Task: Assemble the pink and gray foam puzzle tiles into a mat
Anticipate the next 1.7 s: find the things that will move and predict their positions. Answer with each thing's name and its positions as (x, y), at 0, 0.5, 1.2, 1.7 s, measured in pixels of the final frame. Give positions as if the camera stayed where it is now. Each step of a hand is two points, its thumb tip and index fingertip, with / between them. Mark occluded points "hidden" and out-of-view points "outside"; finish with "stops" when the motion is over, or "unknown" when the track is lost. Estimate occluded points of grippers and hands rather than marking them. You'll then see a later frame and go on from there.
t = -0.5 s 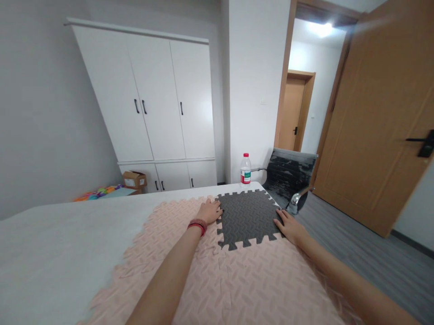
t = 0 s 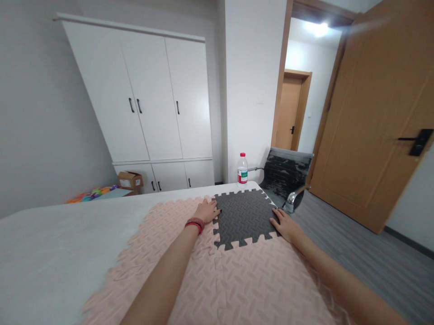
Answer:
left hand: (221, 212)/(219, 205) (218, 240)/(217, 225) (210, 246)/(206, 226) (161, 242)/(154, 231)

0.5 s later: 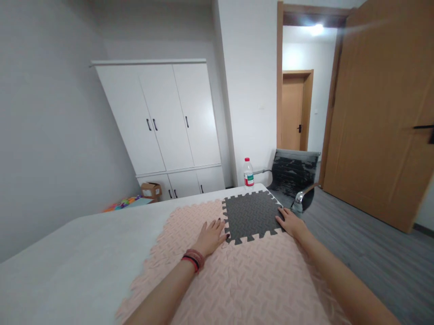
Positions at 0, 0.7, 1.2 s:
left hand: (227, 236)/(226, 223) (220, 240)/(217, 224) (182, 237)/(175, 229)

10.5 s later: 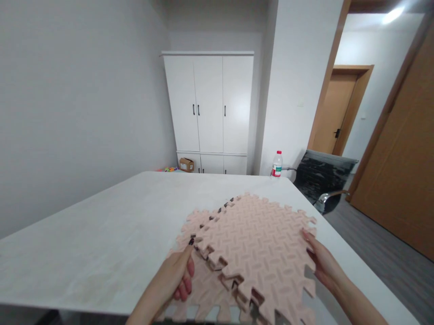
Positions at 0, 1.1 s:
pink foam puzzle tile: (256, 246) (222, 253)
left hand: (198, 246)/(197, 264) (164, 258)/(155, 272)

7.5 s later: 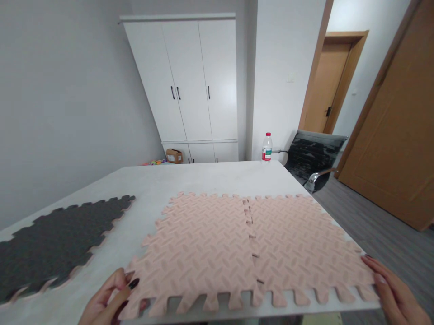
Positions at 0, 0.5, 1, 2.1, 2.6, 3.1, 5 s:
left hand: (138, 281)/(124, 293) (143, 275)/(126, 289) (140, 284)/(122, 296) (141, 298)/(134, 282) (252, 276)/(259, 249) (256, 277)/(257, 252) unknown
right hand: (375, 282)/(365, 265) (375, 281)/(365, 264) (376, 281)/(366, 264) (377, 280)/(366, 263) (376, 280)/(366, 264) (271, 218)/(264, 203) (293, 218)/(289, 203)

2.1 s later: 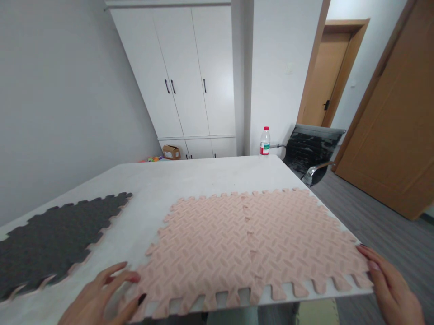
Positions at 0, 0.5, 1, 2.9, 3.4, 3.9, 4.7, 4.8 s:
gray foam puzzle tile: (56, 237) (56, 237) (56, 237) hidden (113, 168) (272, 164) (266, 174) (266, 174)
left hand: (141, 294)/(133, 279) (251, 269)/(258, 243) (255, 270)/(255, 246) unknown
right hand: (371, 268)/(361, 252) (370, 268)/(361, 253) (269, 212)/(262, 197) (290, 212)/(286, 197) (292, 189)/(285, 184) (305, 166)/(302, 168) (292, 179)/(296, 175) (292, 179)/(295, 178)

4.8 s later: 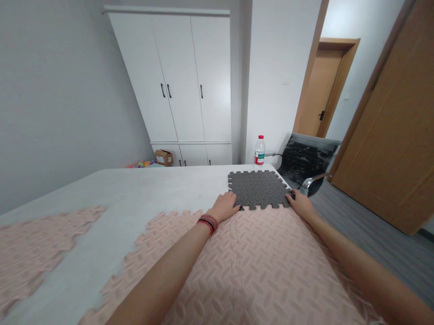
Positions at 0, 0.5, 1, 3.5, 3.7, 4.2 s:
pink foam puzzle tile: (31, 248) (31, 248) (31, 248) (196, 178) (210, 191) (205, 191)
left hand: (240, 206)/(237, 201) (245, 209)/(255, 205) (248, 211)/(254, 204) (147, 200)/(142, 200) (172, 206)/(168, 205) (167, 204)/(168, 199)
right hand: (287, 194)/(291, 192) (281, 197)/(289, 192) (273, 202)/(289, 192) (278, 199)/(290, 192) stops

